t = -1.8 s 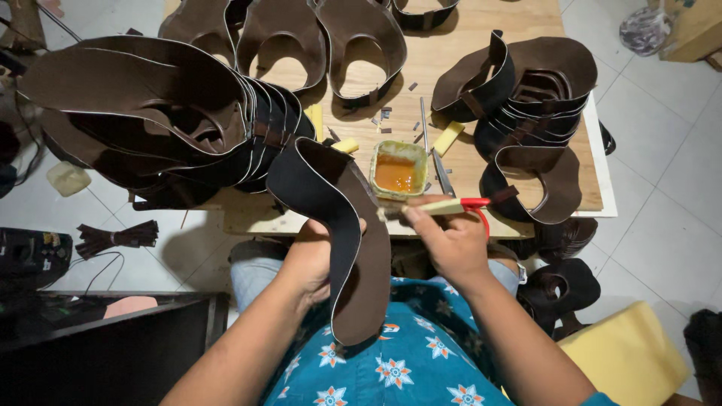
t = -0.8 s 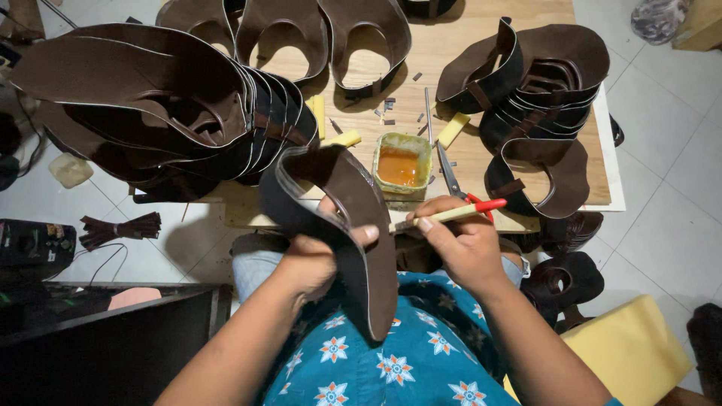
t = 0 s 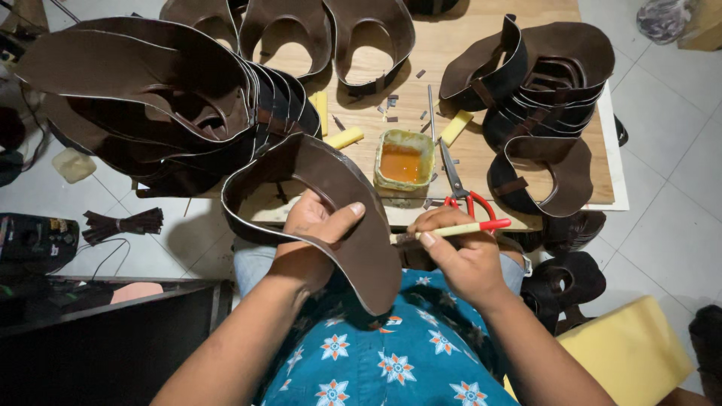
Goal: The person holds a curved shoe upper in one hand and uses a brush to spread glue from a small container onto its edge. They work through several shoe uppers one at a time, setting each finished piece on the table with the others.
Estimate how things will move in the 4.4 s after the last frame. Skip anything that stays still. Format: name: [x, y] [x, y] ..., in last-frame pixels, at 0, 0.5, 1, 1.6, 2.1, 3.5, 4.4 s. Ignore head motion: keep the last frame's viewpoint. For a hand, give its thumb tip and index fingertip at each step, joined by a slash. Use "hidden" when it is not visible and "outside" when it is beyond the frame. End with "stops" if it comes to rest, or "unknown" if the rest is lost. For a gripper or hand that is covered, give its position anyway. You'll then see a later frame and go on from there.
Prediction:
black shoe upper with brown lining: [322, 214] [318, 231] [311, 240] [300, 265] [318, 276] [299, 284] [320, 252]
red-tipped glue brush: [453, 231] [465, 220] [466, 212] [439, 157] [454, 195] [457, 207] [428, 153]
left hand: [358, 206]/[357, 183] [362, 224]/[373, 216] [351, 222]/[358, 219] [322, 218]/[325, 241] [356, 223]/[355, 233] [344, 237]/[363, 253] [335, 215]/[347, 208]
right hand: [425, 237]/[423, 231] [437, 224]/[431, 218] [438, 216]/[431, 208] [426, 160]/[434, 148] [428, 203]/[420, 196] [426, 216]/[420, 208] [411, 159]/[433, 126]

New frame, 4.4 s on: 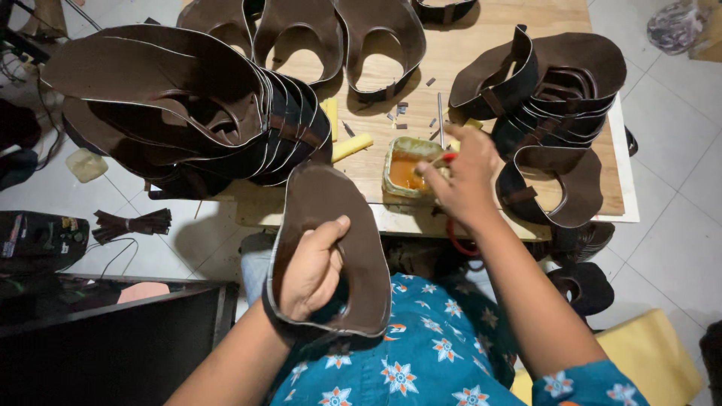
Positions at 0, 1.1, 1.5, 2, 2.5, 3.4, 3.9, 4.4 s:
black shoe upper with brown lining: [328, 257] [351, 262] [349, 264] [354, 270] [348, 269] [345, 268] [339, 253] [332, 245]
red-tipped glue brush: [438, 160] [463, 184] [461, 214] [452, 175] [455, 206] [444, 237] [462, 239] [467, 247]
left hand: [344, 220]/[356, 214] [376, 237]/[384, 215] [367, 241]/[379, 230] [383, 261]/[388, 262] [377, 259]/[383, 253] [377, 255]/[387, 263] [374, 243]/[383, 247] [365, 230]/[375, 232]
right hand: [420, 166]/[443, 134] [439, 190]/[433, 180] [434, 224]/[429, 224] [423, 180]/[422, 171] [426, 212]/[424, 207] [420, 249]/[421, 246] [429, 241]/[426, 238] [430, 245]/[427, 235]

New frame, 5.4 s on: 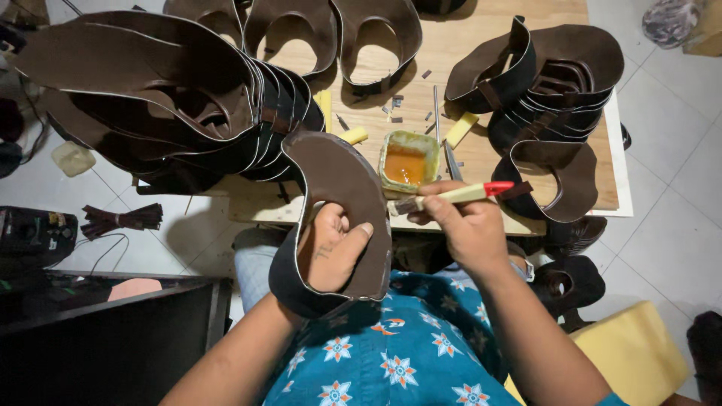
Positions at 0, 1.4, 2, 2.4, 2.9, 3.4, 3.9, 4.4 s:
black shoe upper with brown lining: [335, 223] [339, 222] [329, 217] [322, 218] [336, 234] [317, 217] [336, 195] [346, 205]
red-tipped glue brush: [453, 196] [449, 236] [451, 248] [447, 264] [458, 204] [448, 177] [456, 177] [456, 177]
left hand: [367, 229]/[369, 218] [368, 219]/[364, 217] [360, 206]/[360, 209] [355, 203]/[352, 212] [374, 229]/[377, 211] [350, 206]/[347, 217] [372, 209]/[358, 205] [385, 219]/[377, 189]
right hand: [433, 202]/[424, 195] [418, 237]/[417, 224] [419, 248]/[416, 234] [412, 264]/[415, 249] [433, 203]/[434, 187] [463, 164]/[444, 176] [424, 265]/[395, 214] [422, 265]/[399, 211]

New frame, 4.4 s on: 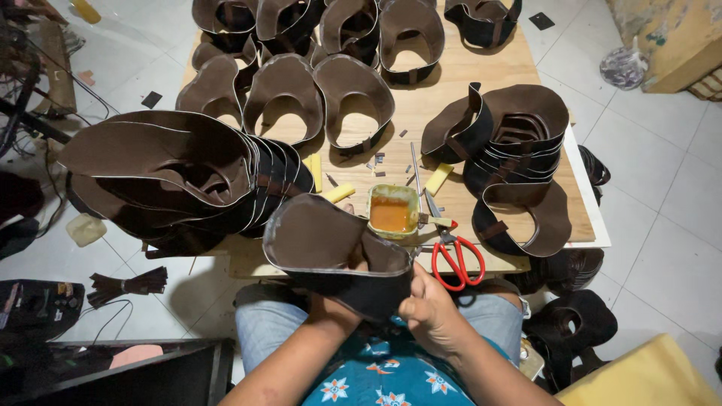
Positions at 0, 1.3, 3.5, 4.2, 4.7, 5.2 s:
black shoe upper with brown lining: [338, 255] [360, 210] [476, 38] stops
black shoe upper with brown lining: [458, 130] [458, 130] [458, 130] [458, 130] [458, 130] [513, 51]
left hand: [375, 266]/[365, 238] [339, 249]/[339, 244] [348, 242]/[332, 243] [346, 243]/[331, 244] [345, 243]/[330, 246] [341, 249]/[327, 252]
right hand: [407, 306]/[387, 257] [456, 236]/[410, 219] unknown

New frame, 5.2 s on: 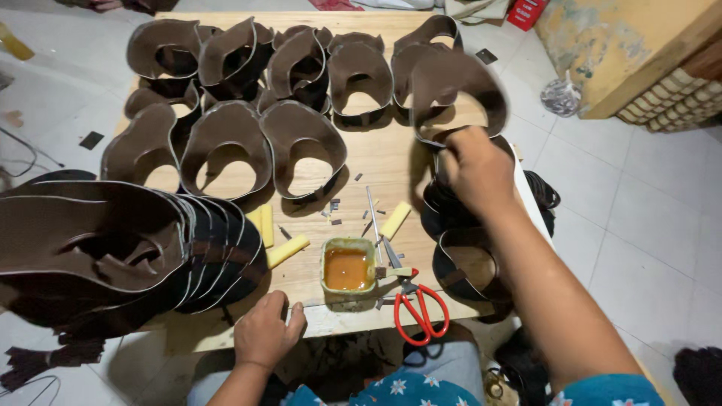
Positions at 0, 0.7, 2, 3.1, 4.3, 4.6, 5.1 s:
red-tipped glue brush: [395, 272] [395, 272] [395, 272] hidden [400, 263] [410, 264] [365, 251]
black shoe upper with brown lining: [457, 98] [478, 147] [608, 153] [515, 215] stops
small stack of nested shoe uppers: [463, 192] [469, 189] [562, 173] [515, 247] stops
black shoe upper with brown lining: [472, 268] [472, 268] [488, 274] [377, 264] [237, 357] [226, 378] [239, 363]
left hand: [298, 305]/[283, 309] [300, 305]/[283, 308] [450, 330]/[474, 285] [344, 375]/[363, 348] [292, 348]/[299, 315] [290, 367]/[290, 324] [285, 349]/[295, 334]
right hand: [443, 158]/[447, 148] [432, 229]/[458, 196] [499, 204]/[522, 191] [418, 296]/[415, 260] [396, 240]/[388, 254] [412, 247]/[400, 250] [355, 259]/[364, 251]

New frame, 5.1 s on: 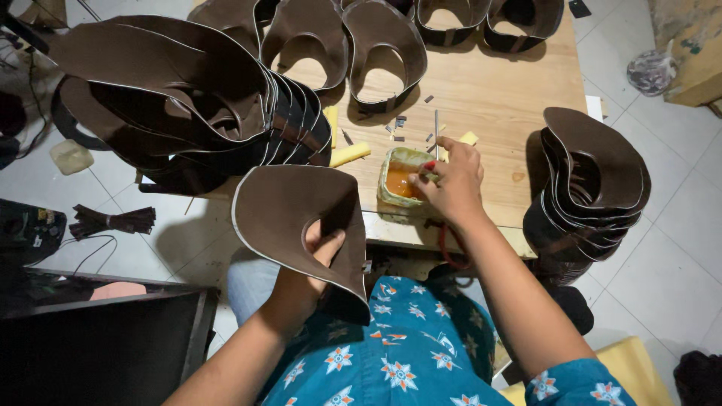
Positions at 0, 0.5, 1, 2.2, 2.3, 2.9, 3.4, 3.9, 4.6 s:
red-tipped glue brush: [426, 169] [459, 190] [437, 206] [434, 207] [427, 207] [419, 232] [413, 231] [442, 218] [403, 230]
black shoe upper with brown lining: [305, 233] [321, 220] [334, 228] [321, 233] [326, 240] [339, 258] [346, 253] [327, 250] [350, 267]
left hand: [341, 236]/[349, 228] [346, 219]/[350, 209] [360, 222]/[371, 209] [369, 225]/[372, 209] [372, 225]/[373, 204] [393, 292]/[361, 203] [365, 239]/[363, 205] [363, 245]/[363, 210] [372, 247]/[364, 221]
right hand: [414, 176]/[424, 170] [440, 196]/[436, 197] [407, 218]/[411, 209] [402, 213]/[405, 206] [398, 218]/[400, 210] [395, 244]/[399, 240] [393, 242]/[395, 235] [409, 227]/[410, 218] [385, 239]/[390, 230]

